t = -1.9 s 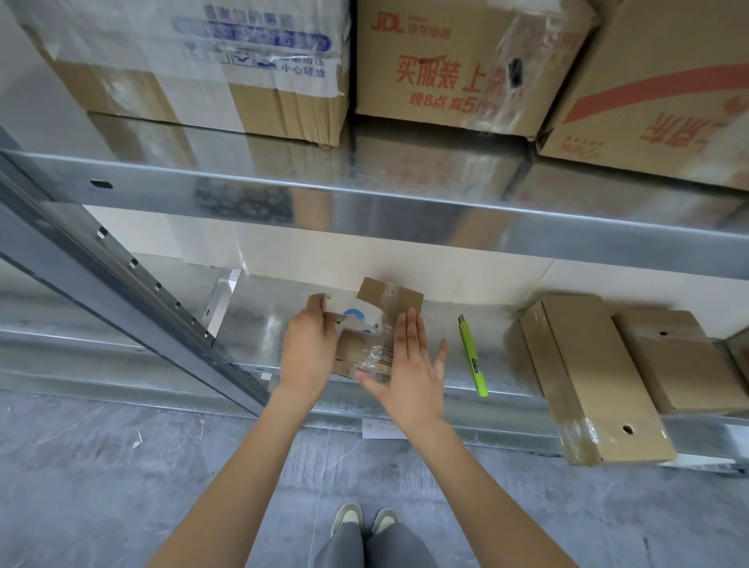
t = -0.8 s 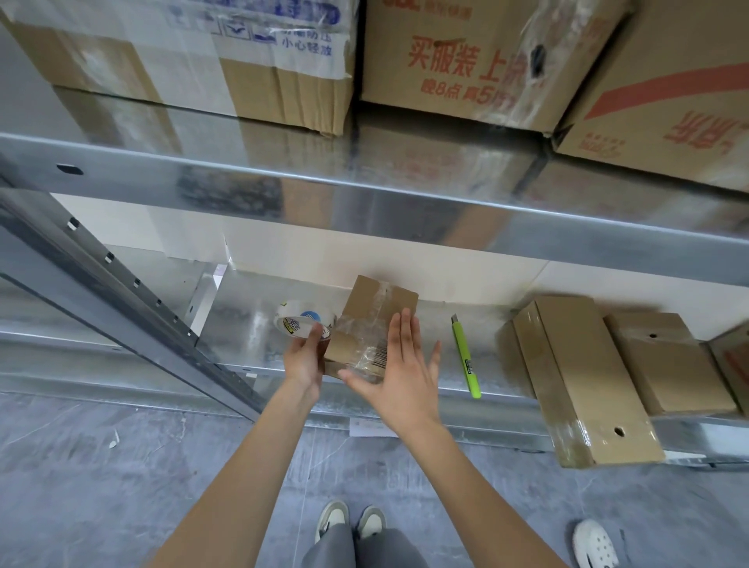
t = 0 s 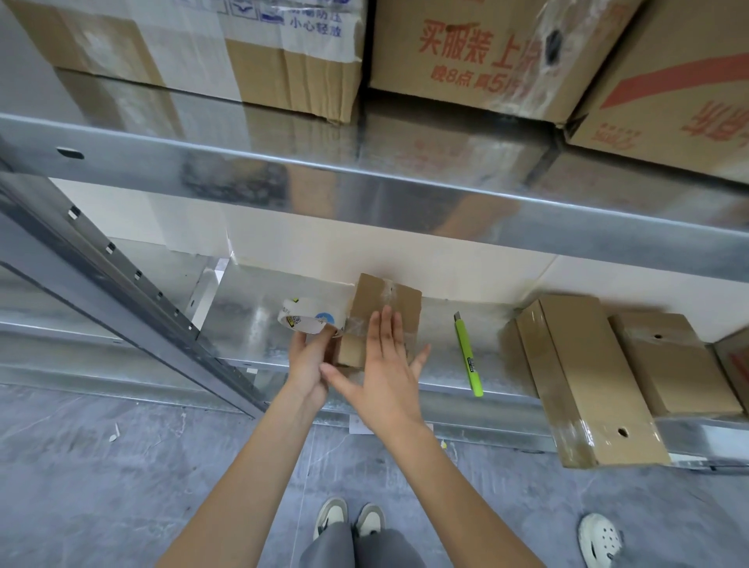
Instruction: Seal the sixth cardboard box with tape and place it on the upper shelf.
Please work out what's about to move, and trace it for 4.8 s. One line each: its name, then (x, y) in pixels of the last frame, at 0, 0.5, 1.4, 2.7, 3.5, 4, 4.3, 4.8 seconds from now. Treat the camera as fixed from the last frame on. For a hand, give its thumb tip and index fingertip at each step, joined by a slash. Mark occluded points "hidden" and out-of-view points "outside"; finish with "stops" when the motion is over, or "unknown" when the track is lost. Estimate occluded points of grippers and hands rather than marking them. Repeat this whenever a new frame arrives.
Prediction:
small cardboard box: (376, 319) (399, 317) (401, 348) (404, 354) (399, 345) stops
roll of clear tape: (309, 317) (370, 311) (370, 331) (366, 336) (357, 332) stops
green utility knife: (468, 355) (468, 355) (468, 355) (468, 355) (468, 355) (458, 336) (463, 332) (424, 362)
left hand: (335, 324)/(330, 313) (370, 313)/(369, 310) (335, 343)/(350, 305) (410, 336)/(386, 337) (399, 332)/(388, 338) stops
right hand: (328, 357)/(378, 309) (398, 344)/(405, 306) (387, 364)/(410, 325) (385, 364)/(414, 325) (387, 362)/(415, 323) (456, 355)/(468, 333) (462, 345)/(457, 340) (430, 367)/(423, 378)

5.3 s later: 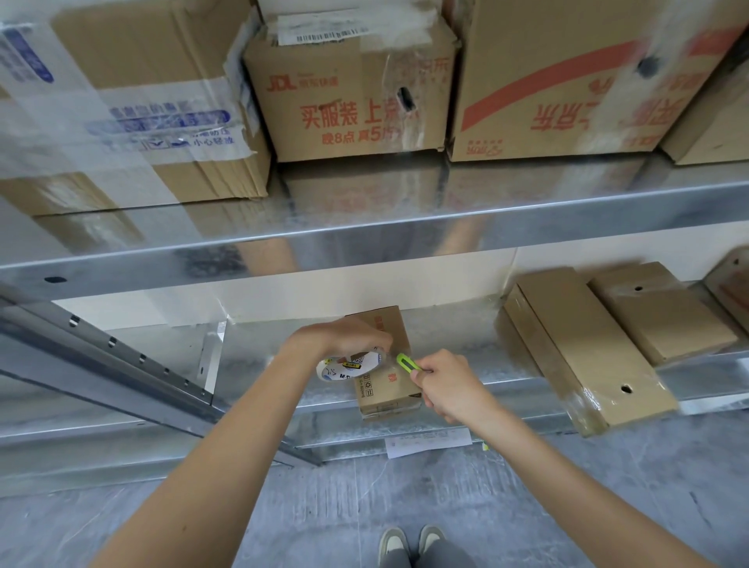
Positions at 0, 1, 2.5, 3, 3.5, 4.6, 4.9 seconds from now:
roll of clear tape: (350, 362) (348, 360) (380, 393) (394, 364) (380, 340) (260, 373) (265, 375)
green utility knife: (412, 368) (465, 356) hidden hidden hidden hidden hidden
left hand: (390, 351)/(377, 356) (382, 341)/(382, 356) (384, 357)/(398, 346) (402, 350)/(385, 339) (402, 339)/(404, 331) (282, 376)/(267, 361) (362, 358)/(356, 323)
right hand: (418, 369)/(418, 388) (419, 356)/(432, 332) (393, 344)/(391, 334) (408, 325)/(402, 333) (396, 317)/(399, 322) (400, 382)/(398, 313) (390, 399)/(392, 299)

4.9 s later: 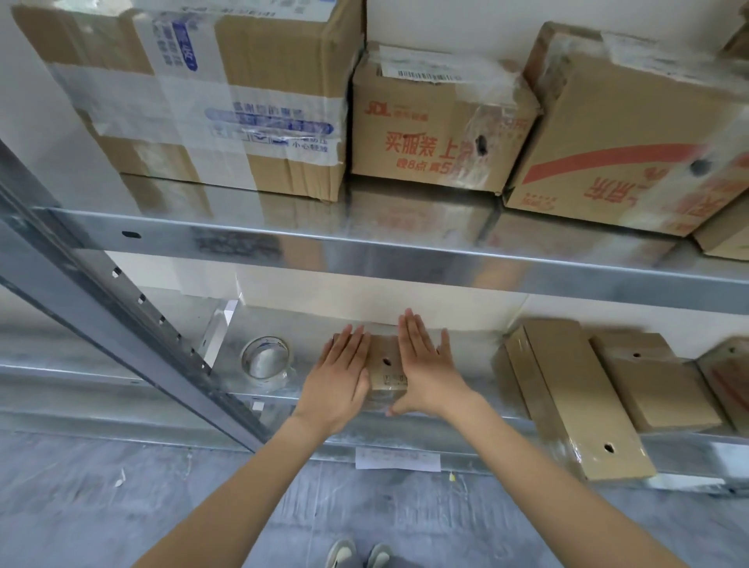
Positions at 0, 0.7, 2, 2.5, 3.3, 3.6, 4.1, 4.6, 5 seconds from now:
left hand: (366, 365)/(366, 331) (365, 362)/(366, 326) (355, 344)/(361, 349) (356, 336)/(354, 340) (360, 338)/(370, 353) (359, 331)/(368, 343) (357, 348)/(366, 345) (358, 346)/(357, 342) (355, 355)/(344, 354)
right hand: (384, 410)/(405, 315) (387, 416)/(410, 352) (374, 439)/(377, 388) (425, 347)/(442, 384) (383, 413)/(387, 369) (404, 380)/(414, 343) (408, 331)/(410, 312) (388, 427)/(404, 379) (412, 396)/(435, 376)

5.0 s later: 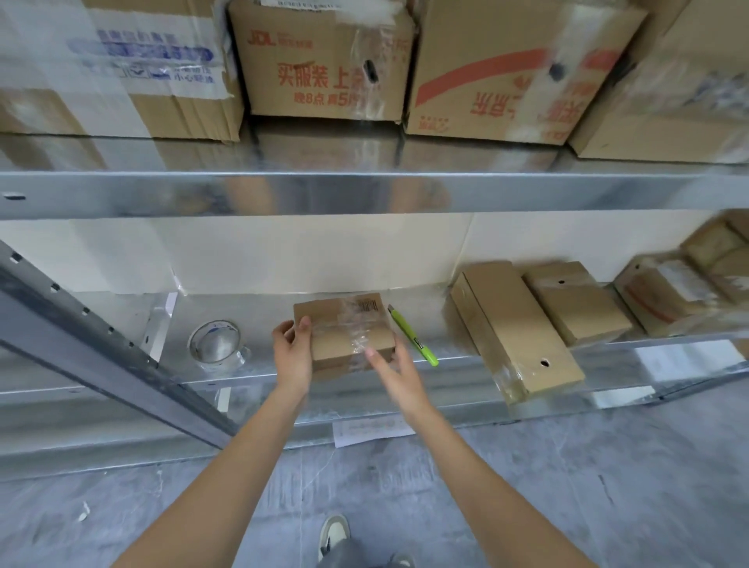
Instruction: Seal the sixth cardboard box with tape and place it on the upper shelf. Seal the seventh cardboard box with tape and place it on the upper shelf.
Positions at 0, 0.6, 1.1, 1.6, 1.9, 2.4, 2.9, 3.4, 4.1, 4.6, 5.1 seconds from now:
small cardboard box: (344, 334) (456, 399) (642, 327) outside outside outside outside outside stops
long plain cardboard box: (515, 329) (515, 329) (515, 329) (515, 329) (515, 329) (515, 329) (515, 329) (515, 329) (525, 332) (520, 334) (390, 303)
left hand: (306, 320)/(296, 323) (406, 391)/(431, 398) (556, 333)/(611, 349) unknown
right hand: (364, 347)/(386, 328) (510, 402)/(514, 366) outside/(736, 272) unknown

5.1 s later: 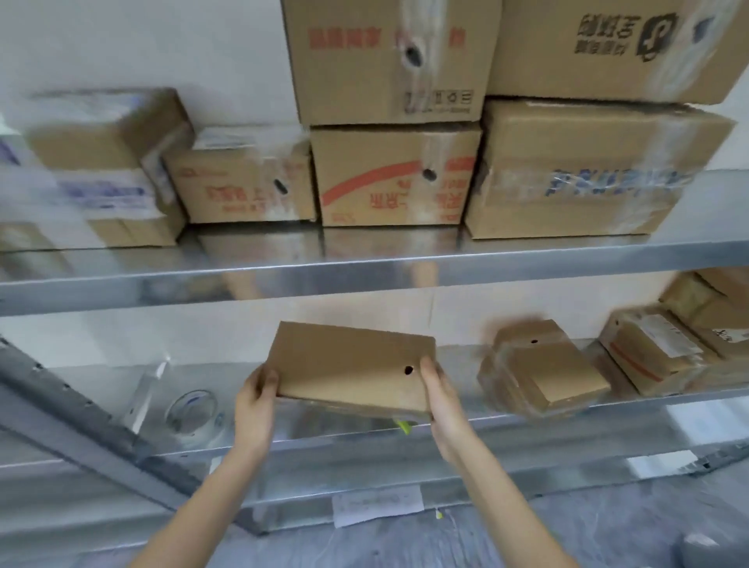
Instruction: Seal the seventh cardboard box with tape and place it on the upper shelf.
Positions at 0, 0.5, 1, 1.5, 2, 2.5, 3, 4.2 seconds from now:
roll of clear tape: (193, 416) (193, 416) (192, 411) (228, 401) (294, 437) (295, 440) (288, 448) (313, 459)
long plain cardboard box: (352, 370) (305, 397) (302, 398) (292, 399) (280, 397) stops
left hand: (272, 372)/(278, 365) (228, 406)/(231, 402) (190, 429)/(193, 428) (208, 403)/(228, 424) (283, 435)/(297, 452) (301, 449)/(308, 455) (301, 443)/(300, 463) (314, 467)/(321, 504)
right hand: (421, 357)/(419, 358) (368, 376)/(369, 375) (368, 375)/(367, 377) (342, 370)/(366, 363) (297, 420)/(300, 404) (313, 405)/(301, 410) (312, 389)/(303, 403) (350, 362)/(350, 357)

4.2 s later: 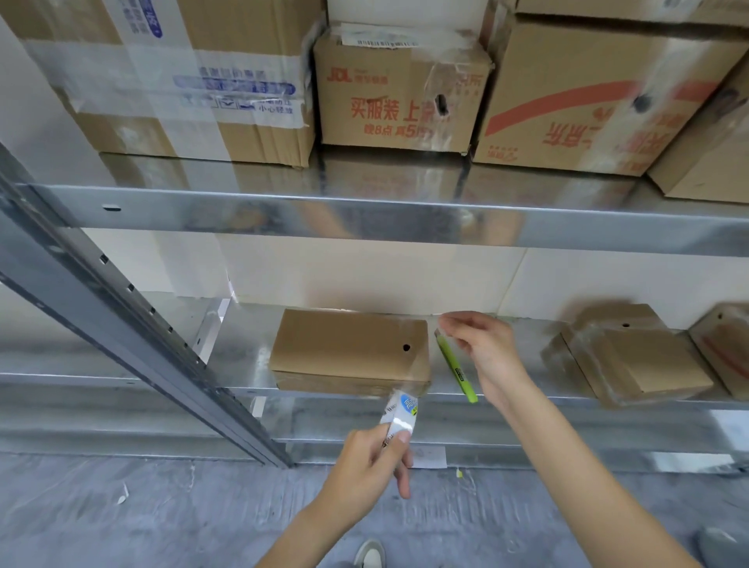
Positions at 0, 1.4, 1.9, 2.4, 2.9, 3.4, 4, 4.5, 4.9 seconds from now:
roll of clear tape: (400, 418) (408, 415) (406, 412) (365, 414) (362, 417) (361, 420) (353, 415) (400, 354) (393, 355)
long plain cardboard box: (351, 350) (351, 350) (351, 350) (349, 344) (346, 342) (349, 340) (345, 352) (351, 342) (345, 333)
left hand: (404, 428)/(407, 463) (407, 393)/(420, 427) (408, 396)/(381, 360) (370, 395)/(364, 353) (372, 397)/(365, 355) (375, 401)/(364, 358) (366, 433)/(341, 383) (401, 363)/(395, 369) (390, 365)/(381, 373)
right hand: (439, 324)/(441, 319) (415, 305)/(414, 306) (409, 317)/(412, 314) (416, 347)/(409, 338) (391, 394)/(401, 327) (384, 434)/(370, 385) (378, 414)/(415, 353) (397, 379)/(406, 364) (372, 401)/(399, 360)

